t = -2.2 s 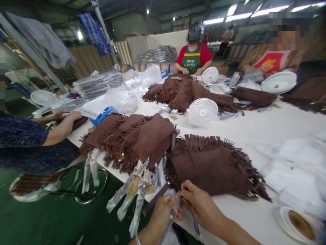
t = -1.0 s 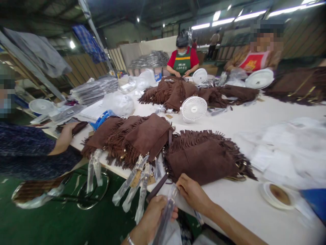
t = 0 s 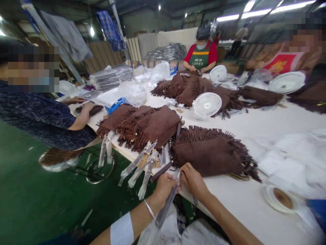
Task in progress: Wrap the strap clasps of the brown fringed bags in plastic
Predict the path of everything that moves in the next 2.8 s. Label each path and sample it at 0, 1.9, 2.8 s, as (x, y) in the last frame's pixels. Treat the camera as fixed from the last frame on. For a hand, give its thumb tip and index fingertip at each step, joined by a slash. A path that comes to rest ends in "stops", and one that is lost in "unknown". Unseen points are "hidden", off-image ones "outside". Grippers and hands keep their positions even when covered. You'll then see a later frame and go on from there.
plastic-wrapped strap with metal clasp: (168, 203) (171, 189) (167, 200)
left hand: (179, 181)/(176, 180) (173, 178)/(174, 184) (175, 183)/(174, 185)
right hand: (183, 171)/(181, 174) (178, 181)/(178, 190) (178, 186)/(178, 194)

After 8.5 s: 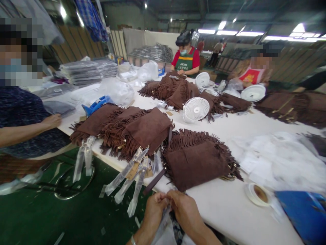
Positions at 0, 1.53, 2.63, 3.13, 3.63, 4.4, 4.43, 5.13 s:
plastic-wrapped strap with metal clasp: (166, 216) (167, 212) (174, 212) (171, 222) (169, 224) (169, 219) stops
left hand: (170, 200)/(170, 201) (171, 198)/(170, 197) (170, 204)/(173, 204) (173, 205)/(172, 206) (171, 206)/(173, 207) (170, 209)/(171, 209) (170, 209)/(171, 209) (173, 210)/(170, 214)
right hand: (176, 202)/(168, 202) (178, 204)/(177, 199) (176, 199)/(175, 209) (176, 201)/(176, 210) (175, 204)/(175, 209) (176, 203)/(173, 207) stops

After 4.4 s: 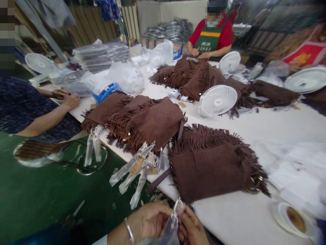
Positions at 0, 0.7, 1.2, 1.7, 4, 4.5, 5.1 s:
plastic-wrapped strap with metal clasp: (170, 227) (172, 225) (170, 211) (172, 208) hidden hidden hidden
right hand: (179, 211)/(176, 212) (177, 209)/(175, 212) (199, 218)/(192, 209) (190, 200)/(187, 200) outside unknown

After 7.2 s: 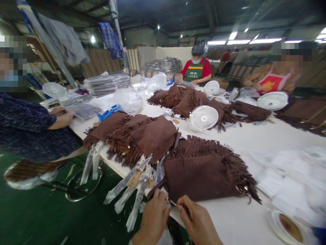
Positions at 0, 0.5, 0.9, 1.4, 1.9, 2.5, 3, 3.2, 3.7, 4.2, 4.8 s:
plastic-wrapped strap with metal clasp: (166, 203) (163, 207) (162, 212) (162, 215) (161, 215) (158, 210) (154, 204) (155, 204) (156, 203) (157, 203) (154, 203)
left hand: (165, 206)/(168, 202) (166, 208)/(167, 205) (165, 211)/(164, 212) (163, 213)/(163, 213) (161, 204)/(163, 208) (155, 198)/(158, 203) (152, 196)/(156, 202) (152, 196)/(154, 193) (149, 166)/(153, 166) (159, 192)/(160, 203) (157, 208)/(157, 210)
right hand: (180, 206)/(179, 211) (176, 202)/(173, 206) (174, 202)/(172, 205) (173, 204)/(171, 207) (169, 203)/(168, 207) (170, 199)/(165, 200) (163, 200)/(159, 203) (164, 199)/(160, 202) unknown

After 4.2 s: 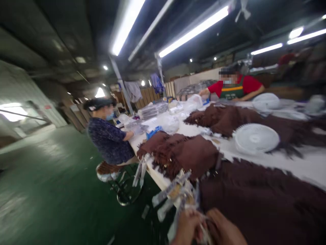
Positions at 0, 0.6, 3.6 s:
plastic-wrapped strap with metal clasp: (199, 221) (195, 219) (203, 226)
left hand: (200, 200)/(202, 212) (199, 216)/(199, 219) (190, 213)/(189, 211)
right hand: (206, 213)/(206, 217) outside/(211, 224) (218, 230)/(215, 231)

